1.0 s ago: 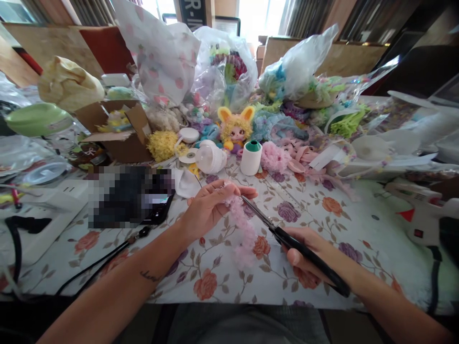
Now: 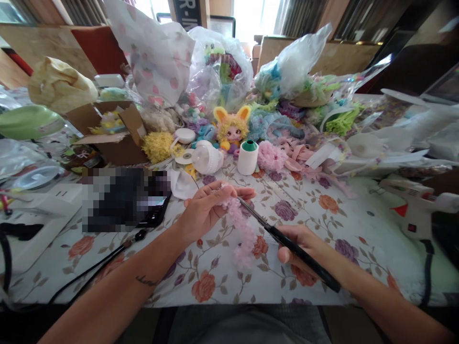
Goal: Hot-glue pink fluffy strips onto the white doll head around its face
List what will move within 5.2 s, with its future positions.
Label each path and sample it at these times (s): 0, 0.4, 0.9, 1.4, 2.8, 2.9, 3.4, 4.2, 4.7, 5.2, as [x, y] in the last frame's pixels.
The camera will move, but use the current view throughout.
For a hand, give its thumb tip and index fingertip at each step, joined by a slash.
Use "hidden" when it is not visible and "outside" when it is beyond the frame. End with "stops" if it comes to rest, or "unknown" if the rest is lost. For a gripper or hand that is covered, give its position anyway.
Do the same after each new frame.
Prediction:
black-handled scissors: [278, 236] [337, 204] stops
pink fluffy strip: [241, 227] [240, 217] [240, 218] [233, 217] [246, 212] [243, 214] [244, 216] [245, 217] [250, 203] [242, 209]
left hand: [231, 187]/[236, 197] [225, 180]/[231, 183] [224, 181]/[227, 185] [220, 181]/[221, 184] [238, 193]/[231, 181] [235, 191]/[228, 182] [233, 186]/[234, 178] [247, 208]/[239, 179] [245, 214]/[242, 224] [247, 215]/[253, 201]
right hand: [267, 254]/[277, 255] [334, 210]/[347, 217] [256, 200]/[256, 195] [258, 181]/[257, 185] [246, 219]/[256, 223] [244, 222]/[251, 224] [240, 223]/[238, 218] [253, 200]/[253, 211] [259, 191]/[257, 196] [243, 203]/[241, 207]

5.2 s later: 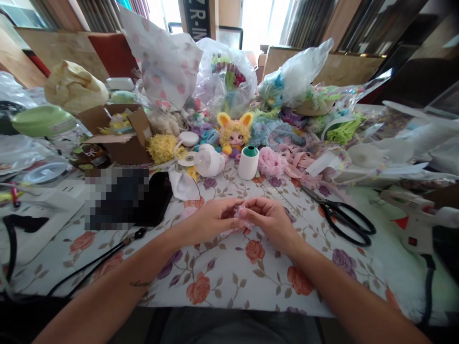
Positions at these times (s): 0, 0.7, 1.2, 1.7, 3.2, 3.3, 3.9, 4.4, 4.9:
black-handled scissors: [335, 210] [330, 211] [332, 212] [326, 218] [265, 223] [265, 223] [268, 223] [268, 221] [305, 221]
pink fluffy strip: [241, 213] [220, 203] [217, 203] [218, 204] [218, 209] [218, 209] [219, 208] [221, 206] [216, 203]
left hand: [246, 220]/[252, 206] [231, 190]/[230, 192] [227, 188]/[225, 193] [228, 189]/[224, 196] [232, 193]/[229, 199] [233, 194]/[229, 200] [233, 194]/[229, 201] [232, 194]/[228, 200] [228, 186]/[225, 192]
right hand: [242, 207]/[240, 211] [330, 222]/[337, 216] [341, 218]/[351, 213] [298, 232]/[307, 234] [268, 232]/[278, 237] [269, 233]/[277, 238] [271, 234]/[278, 239] [269, 231]/[274, 237] unknown

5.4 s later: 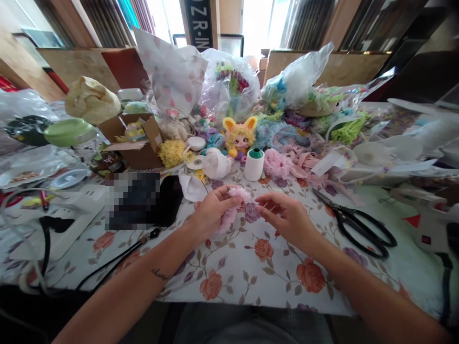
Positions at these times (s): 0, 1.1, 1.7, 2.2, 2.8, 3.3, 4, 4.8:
pink fluffy strip: [233, 205] [195, 226] [223, 221] [223, 221] [239, 218] [268, 218] [266, 217] [256, 194]
left hand: [245, 197]/[242, 191] [254, 216]/[260, 211] unknown
right hand: [258, 206]/[256, 203] [253, 207]/[246, 207] [261, 203]/[256, 213] [265, 198]/[260, 205] [272, 193]/[270, 193] [259, 205]/[263, 216] [255, 208]/[255, 219] [266, 203]/[264, 189]

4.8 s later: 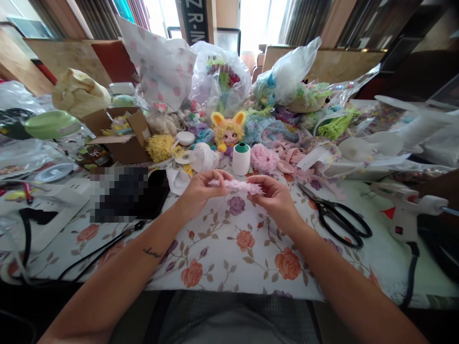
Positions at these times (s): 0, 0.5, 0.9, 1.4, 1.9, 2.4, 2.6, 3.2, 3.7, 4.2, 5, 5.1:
pink fluffy strip: [238, 186] [241, 205] [239, 204] [239, 186] [235, 191] [229, 198] [213, 222] [207, 218] [212, 211] [209, 217] stops
left hand: [231, 191]/[222, 189] [239, 207]/[240, 213] [240, 212]/[243, 200] [226, 191]/[231, 175] [229, 192]/[241, 175] [227, 205]/[243, 185] [240, 204]/[251, 197] [239, 200]/[231, 211] [233, 195]/[237, 189] [239, 202]/[238, 207] stops
right hand: [248, 196]/[247, 182] [257, 196]/[245, 180] [249, 199]/[244, 202] [254, 189]/[246, 180] [250, 192]/[245, 187] [248, 195]/[248, 183] [237, 208]/[232, 196] [245, 193]/[246, 194] [255, 185]/[256, 185] [240, 201]/[239, 192] [252, 188]/[252, 188] [248, 191]/[245, 191]

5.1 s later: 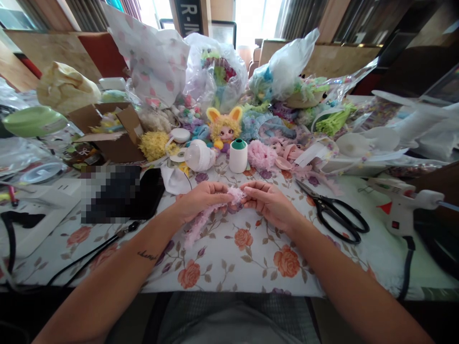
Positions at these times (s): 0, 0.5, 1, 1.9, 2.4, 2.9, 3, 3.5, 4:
pink fluffy strip: [205, 214] [206, 215] [206, 228] [208, 201] [208, 201] [208, 201] [208, 201] [208, 213] [219, 184]
left hand: [236, 198]/[234, 203] [237, 198]/[235, 204] [233, 183]/[236, 172] [99, 83]/[93, 83] [116, 102]/[110, 98] [119, 91]/[98, 81] [104, 65]/[91, 60] [220, 200]/[209, 199] [221, 166]/[215, 164]
right hand: [245, 188]/[243, 189] [246, 189]/[248, 189] [262, 172]/[257, 178] [264, 168]/[253, 172] [259, 174]/[249, 175] [256, 177]/[248, 180] [254, 180]/[248, 186] [255, 179]/[253, 186] [258, 178]/[257, 180]

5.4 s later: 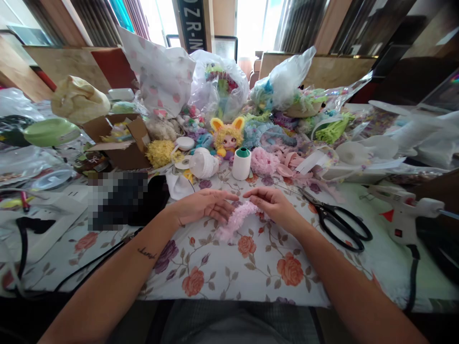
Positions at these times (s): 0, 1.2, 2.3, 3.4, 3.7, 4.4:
pink fluffy strip: [237, 218] [236, 203] [245, 208] stops
white thread spool with green core: [242, 163] [242, 163] [241, 164] [240, 179] [251, 200] [252, 176]
left hand: [228, 192]/[239, 199] [228, 194]/[220, 204] [244, 170]/[234, 154] [245, 183]/[239, 168] [245, 188]/[245, 180] [254, 188]/[243, 174]
right hand: [251, 196]/[244, 198] [248, 198]/[257, 211] [256, 185]/[263, 160] [257, 190]/[252, 199] [264, 185]/[259, 190] [257, 184]/[252, 193]

